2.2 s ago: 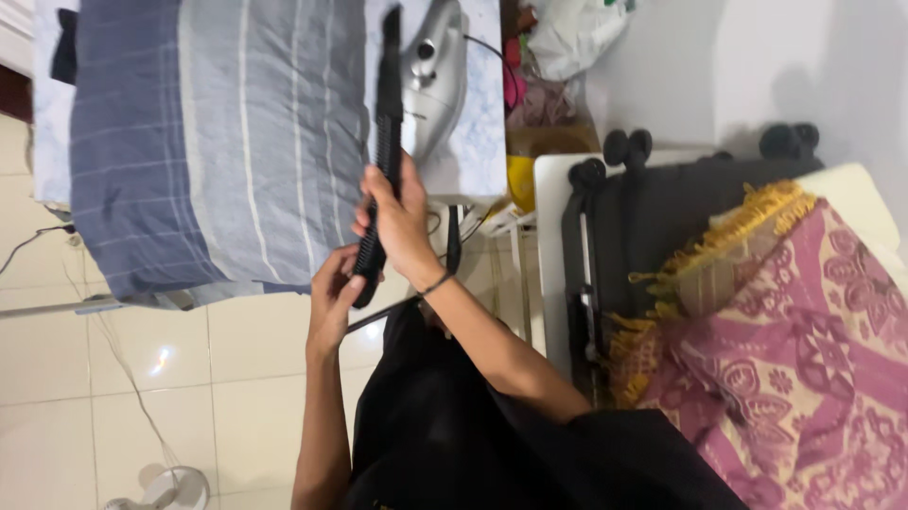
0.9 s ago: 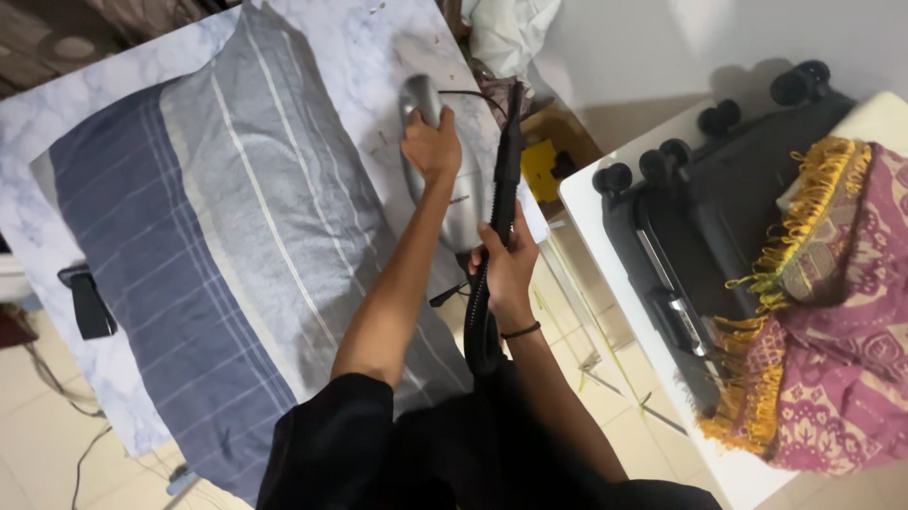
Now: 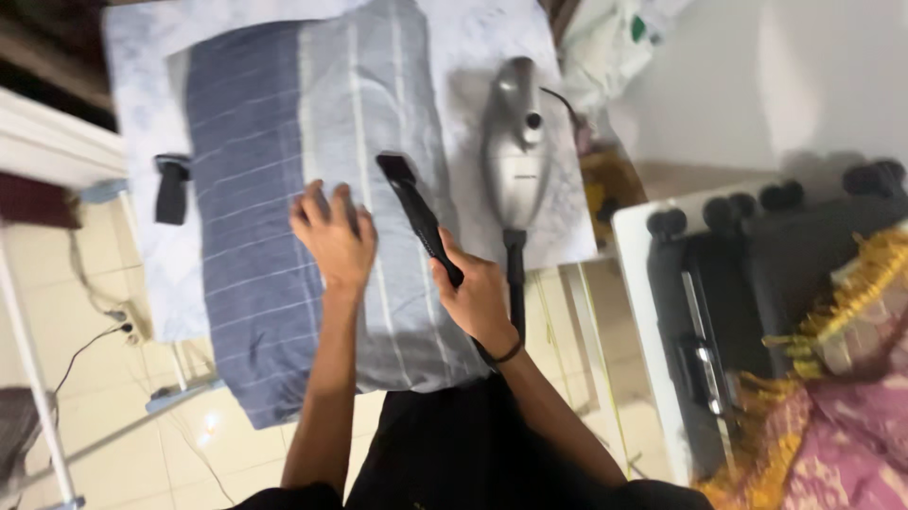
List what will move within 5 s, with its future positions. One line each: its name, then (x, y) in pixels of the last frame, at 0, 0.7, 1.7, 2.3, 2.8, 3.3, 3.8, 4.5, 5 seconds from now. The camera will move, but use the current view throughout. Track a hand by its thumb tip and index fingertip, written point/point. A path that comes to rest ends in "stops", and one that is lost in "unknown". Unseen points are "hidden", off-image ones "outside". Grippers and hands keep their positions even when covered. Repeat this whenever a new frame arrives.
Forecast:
black vacuum hose with nozzle: (430, 234) (386, 180) (366, 162) (373, 157) (389, 139) (387, 86) (386, 100) (380, 103) (377, 113)
small black vacuum attachment: (172, 188) (172, 188) (159, 170) (312, 39) (316, 33) stops
left hand: (361, 205)/(347, 182) (373, 232)/(353, 204) (163, 182)/(128, 173) (285, 35)/(278, 21) (286, 22)/(284, 9) (380, 166)/(377, 130) (397, 233)/(383, 182) (398, 215)/(390, 189) (391, 212)/(388, 194)
right hand: (434, 260)/(442, 224) (387, 201)/(386, 168) (365, 197)/(372, 159) (370, 199)/(379, 165) (390, 171)/(402, 137) (390, 108)/(394, 73) (390, 124)/(391, 91) (385, 124)/(381, 84) (378, 125)/(378, 93)

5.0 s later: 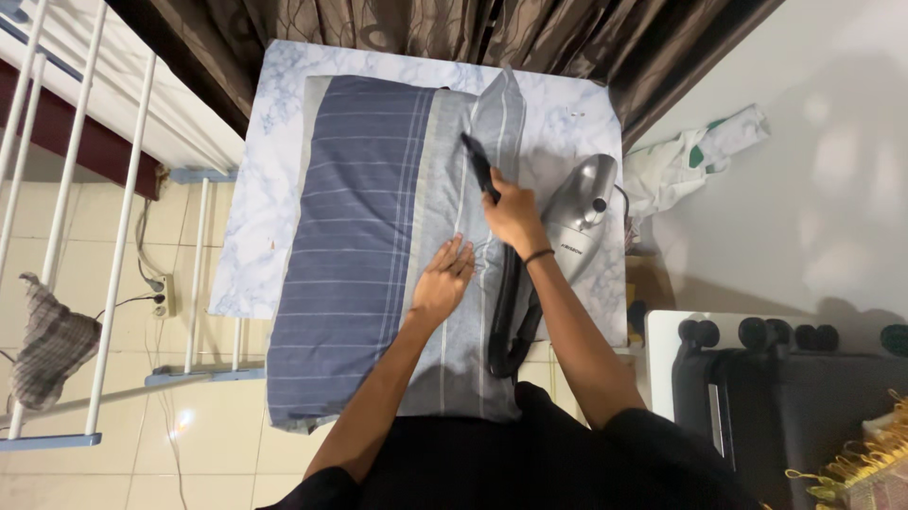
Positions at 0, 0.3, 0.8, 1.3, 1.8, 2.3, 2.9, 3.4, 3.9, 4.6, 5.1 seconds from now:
black vacuum hose with nozzle: (487, 184) (479, 219) (443, 191) (428, 196) (424, 161) (426, 227) (458, 216) (478, 179) (480, 223) (494, 220) (484, 201)
left hand: (466, 273)/(469, 256) (467, 276)/(467, 261) (424, 262)/(407, 212) (429, 255)/(416, 209) (431, 253)/(415, 209) (429, 254)/(418, 208) (431, 252)/(417, 207) (426, 256)/(419, 216) (445, 288)/(436, 243) stops
right hand: (484, 195)/(492, 167) (477, 234)/(478, 204) (440, 205)/(446, 170) (428, 209)/(437, 177) (427, 182)/(436, 147) (426, 237)/(439, 205) (455, 230)/(469, 198) (473, 186)/(490, 162) (473, 231)/(488, 202) (489, 234)/(498, 208) (477, 212)/(491, 184)

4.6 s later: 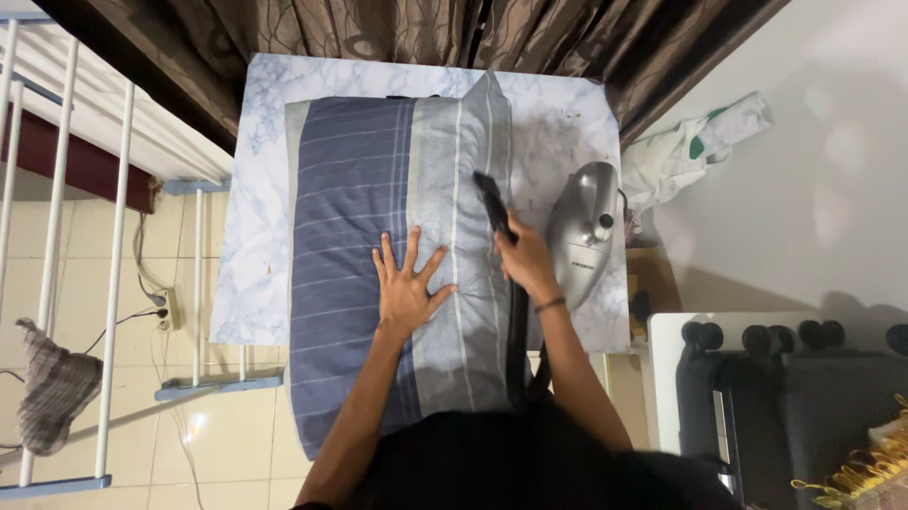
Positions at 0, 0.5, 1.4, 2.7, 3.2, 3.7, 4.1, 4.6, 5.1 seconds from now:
black vacuum hose with nozzle: (501, 224) (490, 205) (473, 278) (487, 221) (487, 313) (486, 264) (469, 308) (465, 279) (461, 296)
left hand: (457, 289)/(445, 249) (461, 294)/(443, 247) (447, 248)/(437, 206) (450, 315)/(430, 265) (441, 319)/(456, 291) (454, 343)/(471, 322) (429, 322)/(412, 298) (444, 340)/(400, 297) (436, 335)/(404, 297)
right hand: (496, 238)/(503, 210) (484, 217)/(496, 188) (473, 299)/(484, 263) (479, 238)/(495, 208) (481, 326)/(493, 291) (480, 284)/(493, 251) (469, 329)/(474, 286) (471, 301)/(474, 264) (460, 320)/(467, 279)

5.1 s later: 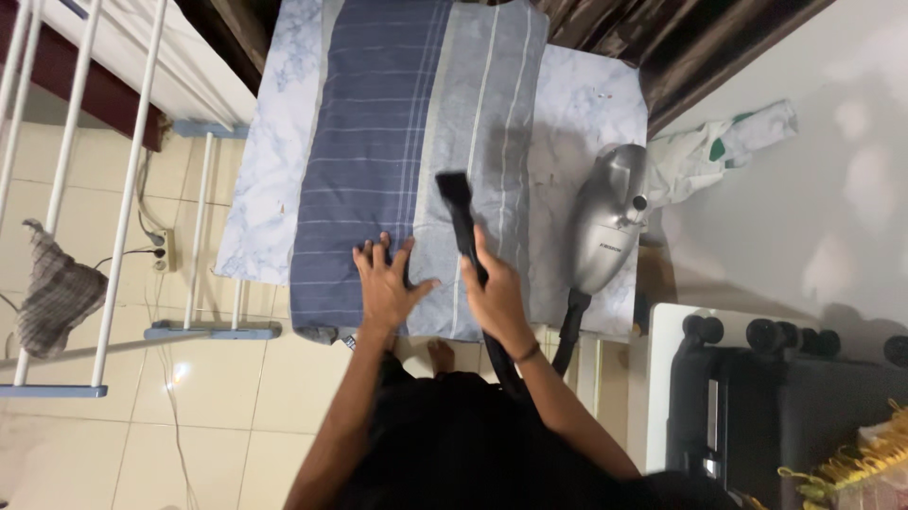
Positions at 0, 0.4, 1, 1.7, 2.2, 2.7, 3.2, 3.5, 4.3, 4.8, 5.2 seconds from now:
blue and gray striped pillow: (418, 170) (418, 170) (418, 170) (418, 170) (418, 170) (418, 170) (412, 154) (400, 168) (372, 163) (364, 158) (351, 149)
black vacuum hose with nozzle: (467, 238) (462, 181) (443, 212) (485, 194) (515, 170) (513, 166) (515, 191) (523, 179) (529, 172) (552, 174) (550, 190)
left hand: (434, 280)/(408, 239) (420, 268)/(398, 199) (420, 254)/(407, 193) (431, 244)/(419, 191) (480, 281)/(487, 221) (478, 273)/(486, 215) (423, 253)/(432, 240) (401, 289)/(408, 272) (401, 248)/(413, 233) (376, 254)/(378, 234) (335, 246)/(365, 212)
right hand: (463, 261)/(476, 222) (458, 196)/(473, 165) (438, 234)/(457, 201) (480, 208)/(500, 180) (504, 182)/(524, 155) (507, 182)/(517, 155) (509, 208)/(518, 174) (517, 195)/(529, 165) (523, 182)/(536, 147) (546, 191)/(557, 161) (545, 206)/(549, 180)

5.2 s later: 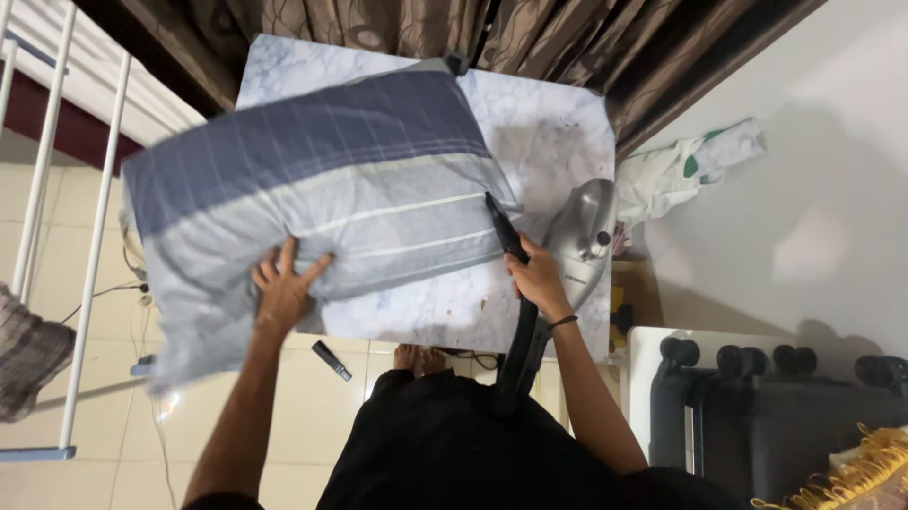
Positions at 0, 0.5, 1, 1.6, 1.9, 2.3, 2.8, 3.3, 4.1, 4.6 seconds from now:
black vacuum hose with nozzle: (511, 241) (505, 247) (504, 249) (479, 221) (483, 227) (479, 212) (481, 246) (487, 241) (482, 241) (494, 234)
left hand: (302, 298)/(331, 264) (420, 258)/(415, 220) (388, 270)/(405, 250) (439, 275)/(449, 244) (435, 264)/(447, 245) (433, 268)/(447, 253) (436, 271)/(448, 256) (428, 269)/(443, 259) (447, 269)/(463, 240) (455, 290)/(471, 264)
right hand: (505, 258)/(510, 230) (504, 266)/(508, 231) (500, 270)/(510, 235) (473, 237)/(486, 209) (480, 242)/(486, 214) (473, 228)/(483, 200) (477, 265)/(490, 236) (483, 259)/(496, 231) (478, 259)/(480, 233) (492, 247)/(501, 216)

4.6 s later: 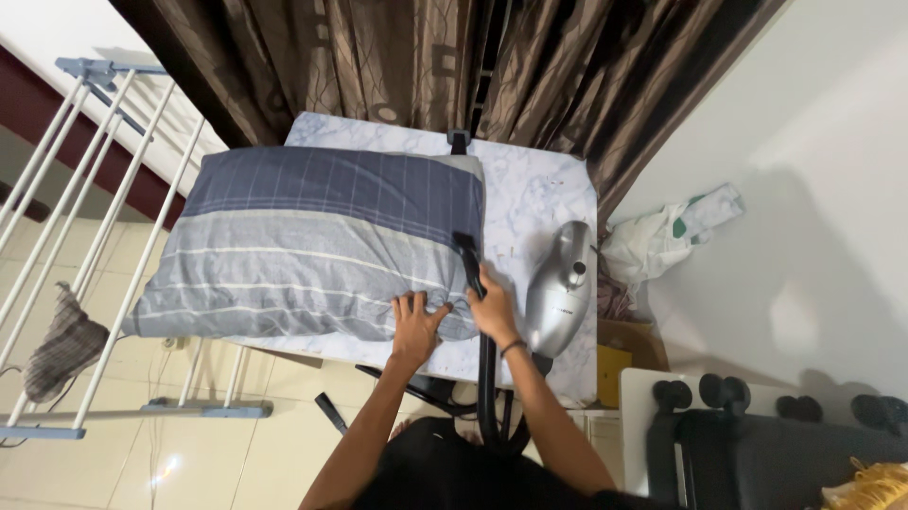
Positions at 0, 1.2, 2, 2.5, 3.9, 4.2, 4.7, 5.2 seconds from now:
black vacuum hose with nozzle: (474, 276) (440, 289) (421, 265) (402, 296) (393, 287) (402, 313) (361, 271) (389, 295)
left hand: (435, 329)/(451, 304) (404, 302)/(405, 266) (405, 305)/(375, 254) (401, 312)/(378, 257) (357, 307)/(317, 245) (357, 309)/(319, 247) (357, 311)/(320, 252) (342, 306)/(302, 257)
right hand: (471, 288)/(481, 260) (437, 306)/(449, 274) (419, 287)/(430, 253) (403, 319)/(411, 282) (402, 311)/(397, 273) (414, 337)/(404, 301) (375, 299)/(360, 267) (404, 315)/(389, 286)

